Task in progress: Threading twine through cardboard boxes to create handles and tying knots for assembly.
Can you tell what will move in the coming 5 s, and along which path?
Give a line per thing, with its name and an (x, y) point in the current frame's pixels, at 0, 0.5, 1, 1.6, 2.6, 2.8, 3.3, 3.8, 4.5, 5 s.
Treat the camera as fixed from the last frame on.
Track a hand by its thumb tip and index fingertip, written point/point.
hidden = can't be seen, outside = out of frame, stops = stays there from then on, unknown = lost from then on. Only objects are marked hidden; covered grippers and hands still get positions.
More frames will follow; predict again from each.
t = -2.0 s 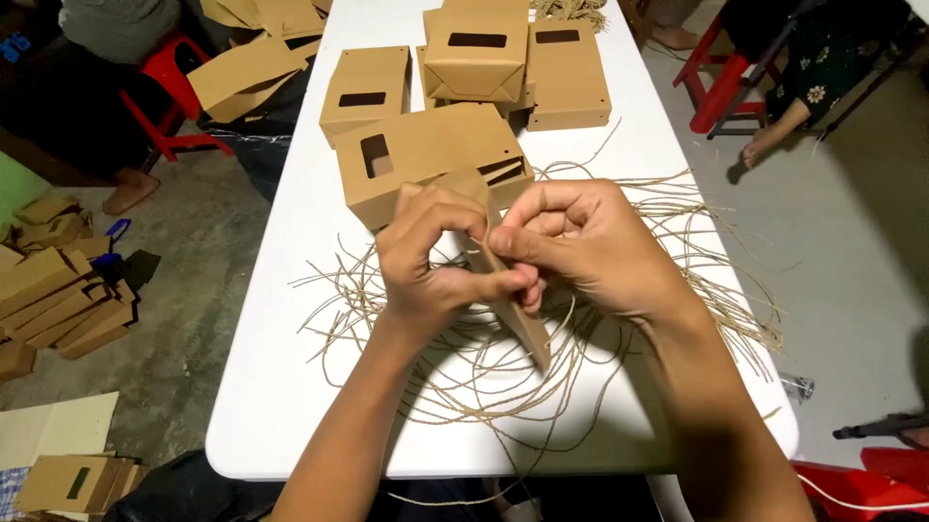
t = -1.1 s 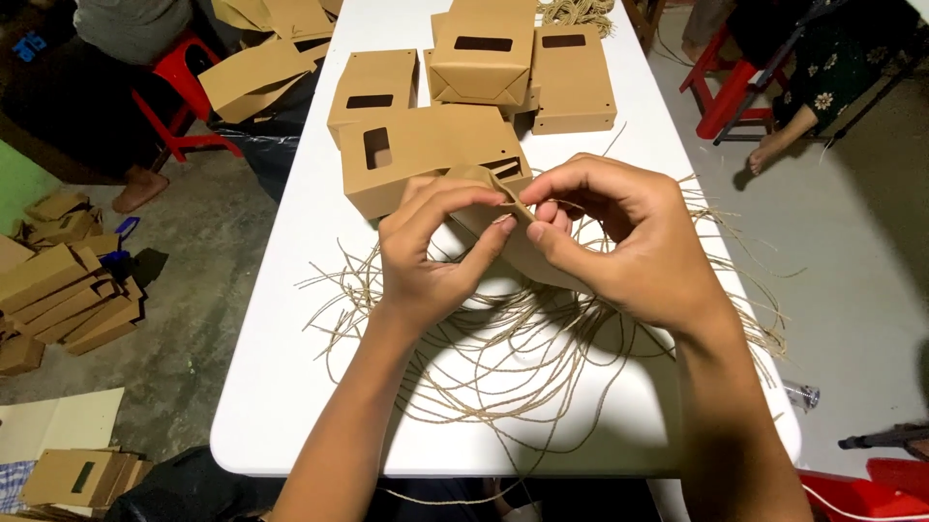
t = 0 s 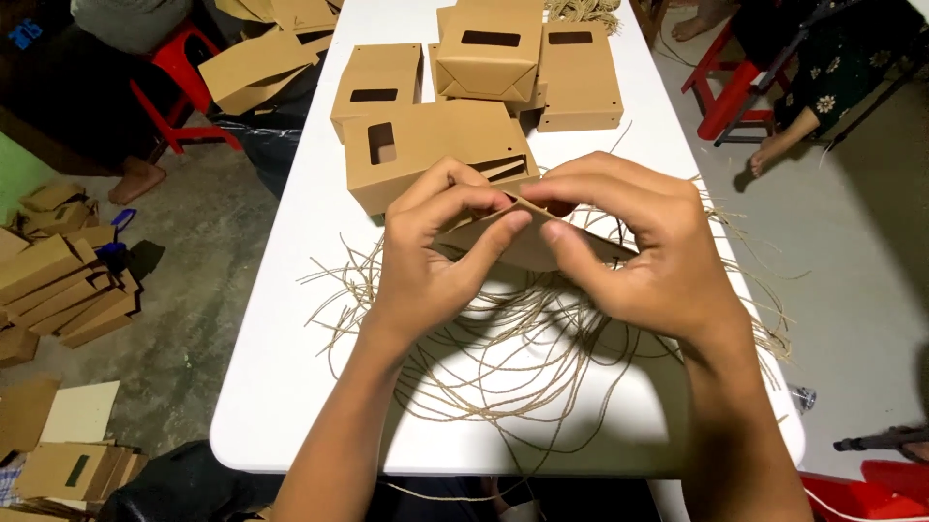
brown cardboard box with window: (531, 242) (508, 238) (496, 240) (498, 225) (502, 223) (526, 228) (465, 189) (442, 184) (471, 208) (483, 213)
strand of brown twine: (520, 207) (506, 223) (502, 221) (480, 206) (405, 165) (478, 197) (532, 118) (500, 130) (471, 177) (486, 173)
left hand: (521, 214)/(514, 213) (491, 215)/(503, 213) (491, 220)/(502, 215) (444, 199)/(449, 232) (241, 206)/(309, 67) (517, 243)/(397, 109) (400, 152)/(407, 135) (370, 137)/(373, 119) (403, 174)/(439, 154) (426, 172)/(444, 167)
right hand: (547, 219)/(526, 196) (548, 215)/(512, 188) (540, 223)/(504, 195) (566, 207)/(517, 186) (564, 184)/(539, 178) (546, 191)/(531, 178) (632, 142)/(605, 135) (451, 252)/(443, 211) (504, 201)/(487, 192) (517, 186)/(512, 181)

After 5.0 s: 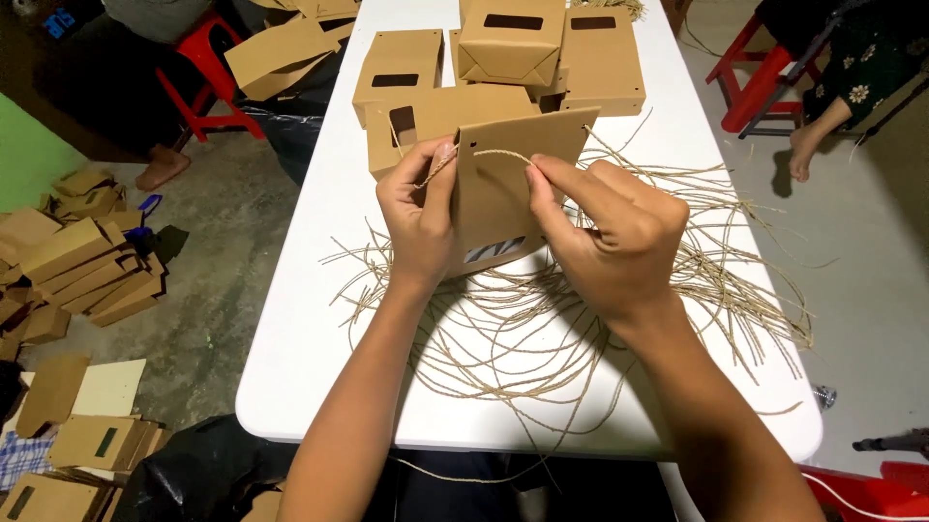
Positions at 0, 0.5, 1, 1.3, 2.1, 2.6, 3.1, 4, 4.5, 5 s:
brown cardboard box with window: (504, 196) (508, 195) (517, 189) (517, 199) (532, 222) (528, 242) (530, 254) (558, 240) (553, 243) (543, 246)
strand of brown twine: (508, 154) (515, 150) (498, 165) (516, 151) (501, 184) (469, 112) (485, 158) (471, 187) (472, 191) (489, 183)
left hand: (448, 153)/(466, 149) (459, 155)/(473, 168) (465, 154)/(481, 153) (470, 158)/(485, 156) (500, 185)/(497, 165) (372, 136)/(384, 127) (417, 135)/(424, 127) (421, 143)/(445, 124) (396, 141)/(416, 122) (485, 99)/(509, 94)
right hand: (539, 166)/(535, 161) (540, 163)/(534, 166) (517, 183)/(511, 185) (539, 166)/(532, 173) (499, 191)/(526, 146) (540, 174)/(531, 123) (522, 178)/(559, 171) (535, 203)/(543, 220) (536, 215)/(545, 235) (489, 91)/(483, 66)

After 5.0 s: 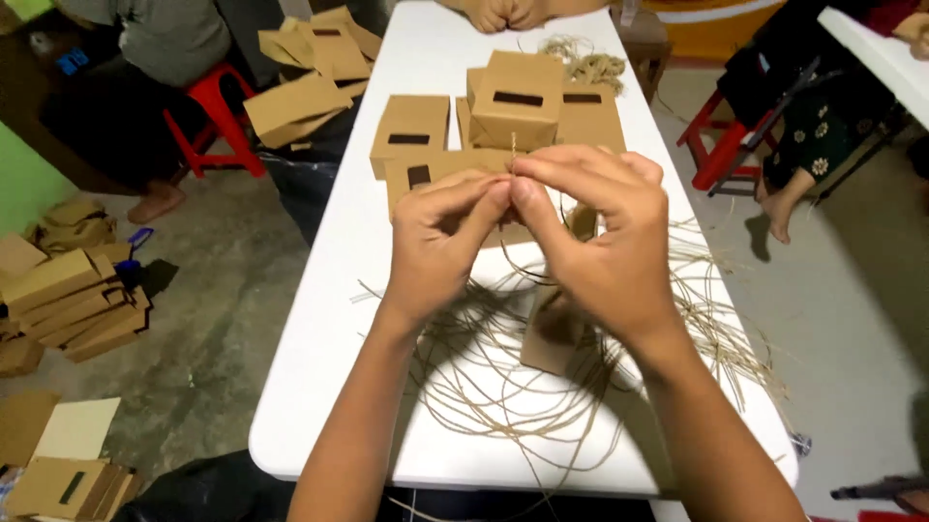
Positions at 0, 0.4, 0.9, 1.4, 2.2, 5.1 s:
brown cardboard box with window: (559, 312) (560, 294) (570, 293) (576, 162) (583, 281) (601, 301)
strand of brown twine: (511, 258) (515, 247) (529, 230) (592, 83) (523, 99) (583, 319)
left hand: (508, 192)/(526, 188) (537, 166)/(550, 193) (540, 121)/(552, 117) outside/(481, 65) (491, 58)/(503, 71) (592, 164)/(593, 94)
right hand: (513, 188)/(508, 169) (536, 146)/(533, 144) (556, 130)/(550, 141) (540, 76)/(541, 88) (526, 121)/(499, 145) (722, 124)/(727, 136)

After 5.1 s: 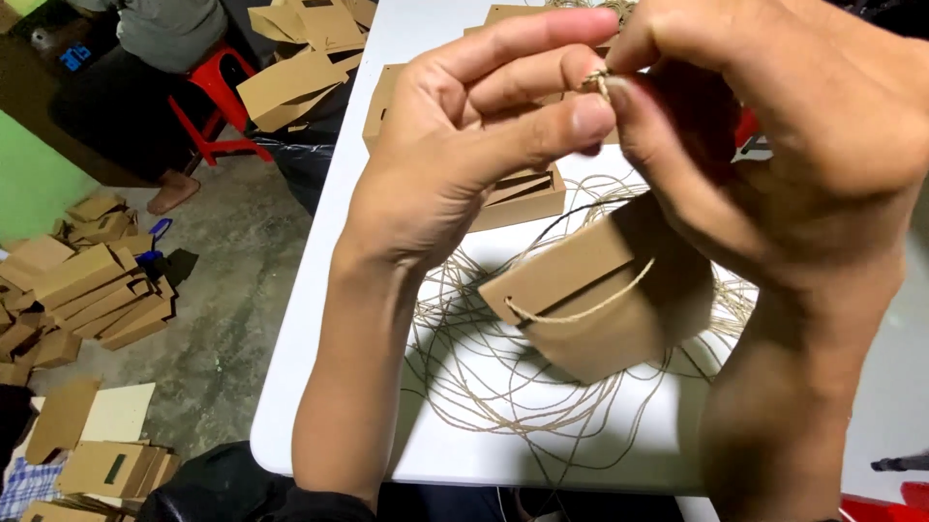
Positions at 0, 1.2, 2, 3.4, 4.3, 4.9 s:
brown cardboard box with window: (610, 290) (619, 231) (653, 235) (652, 280) (585, 309) (595, 301)
strand of brown twine: (588, 310) (601, 145) (615, 227) (690, 281) (617, 239) (647, 226)
left hand: (600, 123)/(605, 28) (601, 98)/(594, 105) (591, 139)/(583, 176) (683, 153)/(636, 210) (685, 151)/(682, 224) (687, 87)/(738, 197)
right hand: (776, 62)/(781, 78) (578, 80)/(594, 92) (668, 46)/(746, 12) (664, 26)/outside outside outside

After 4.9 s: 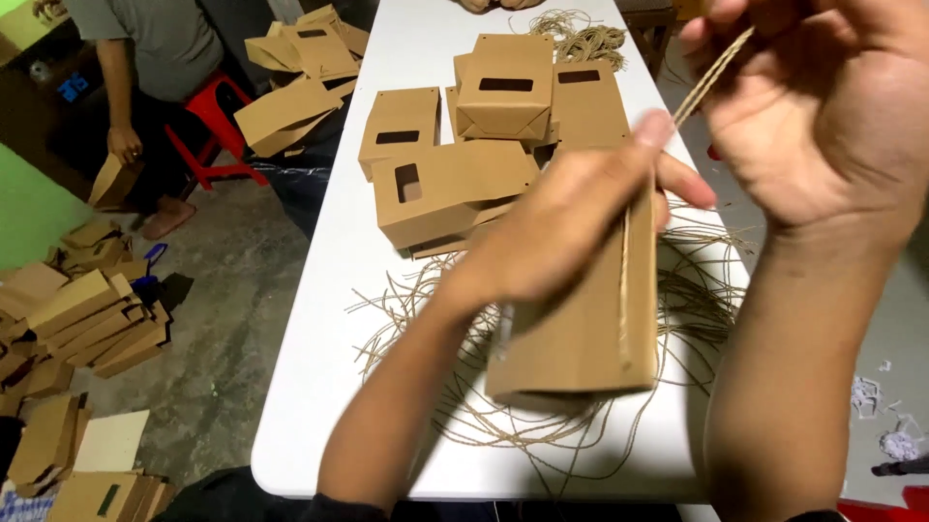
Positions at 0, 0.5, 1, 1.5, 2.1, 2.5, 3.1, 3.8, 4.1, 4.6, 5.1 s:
brown cardboard box with window: (584, 312) (560, 275) (543, 162) (532, 159) (526, 154) (525, 277) (607, 363) (602, 343) stops
strand of brown twine: (629, 239) (603, 216) (539, 28) (536, 53) (537, 78) (580, 239) (686, 297) (656, 314) (653, 295) stops
left hand: (652, 114)/(710, 210) (571, 164)/(606, 64) (471, 51)/outside (470, 54)/outside (470, 57)/outside (565, 215)/(574, 38) (691, 284)/(736, 275) (566, 89)/(572, 2) (547, 93)/(558, 70) (562, 108)/(566, 97) (564, 106)/(572, 101)
right hand: outside outside/(788, 20) (644, 13)/(624, 18) outside outside outside/(720, 1) (630, 18)/(617, 43) (596, 81)/(573, 115) (576, 118)/(553, 132) (587, 96)/(574, 108) (570, 102)/(559, 119)

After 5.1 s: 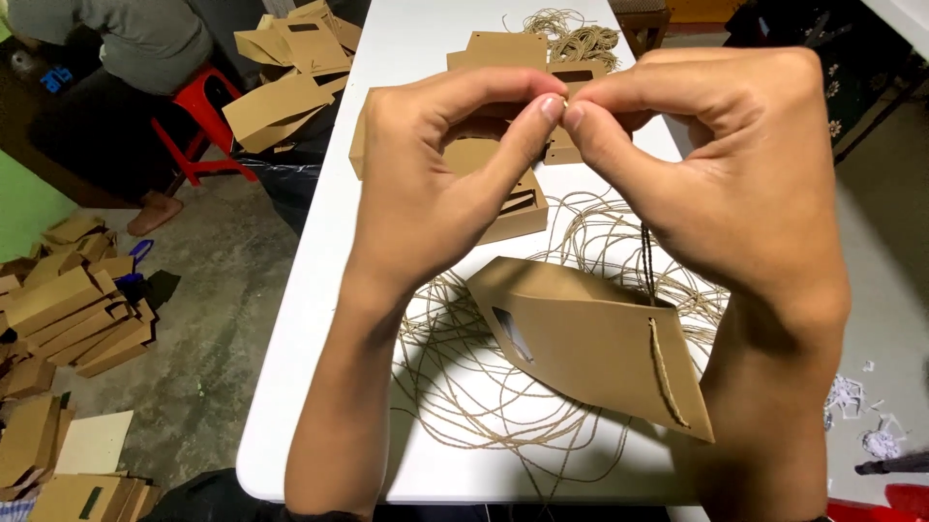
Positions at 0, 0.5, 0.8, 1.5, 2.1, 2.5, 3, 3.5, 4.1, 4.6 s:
brown cardboard box with window: (595, 348) (592, 344) (596, 346) (593, 348) (587, 341) (596, 342) (599, 341) (589, 332) stops
strand of brown twine: (650, 302) (647, 297) (650, 303) (650, 305) (641, 296) (651, 300) (651, 296) (637, 281) (641, 280) (639, 270)
left hand: (558, 103)/(566, 98) (537, 92)/(551, 86) (544, 108)/(552, 107) (556, 114)/(561, 112) (542, 107)/(544, 106) (554, 116)/(556, 112) (561, 129)/(571, 107) (524, 115)/(545, 102) (565, 129)/(583, 111) (558, 106)/(573, 92)
right hand: (565, 100)/(553, 117) (590, 77)/(582, 102) (580, 92)/(570, 118) (570, 102)/(561, 115) (551, 94)/(559, 113) (554, 109)/(556, 118) (557, 113)/(557, 126) (558, 114)/(562, 124) (579, 114)/(577, 130) (583, 88)/(586, 104)

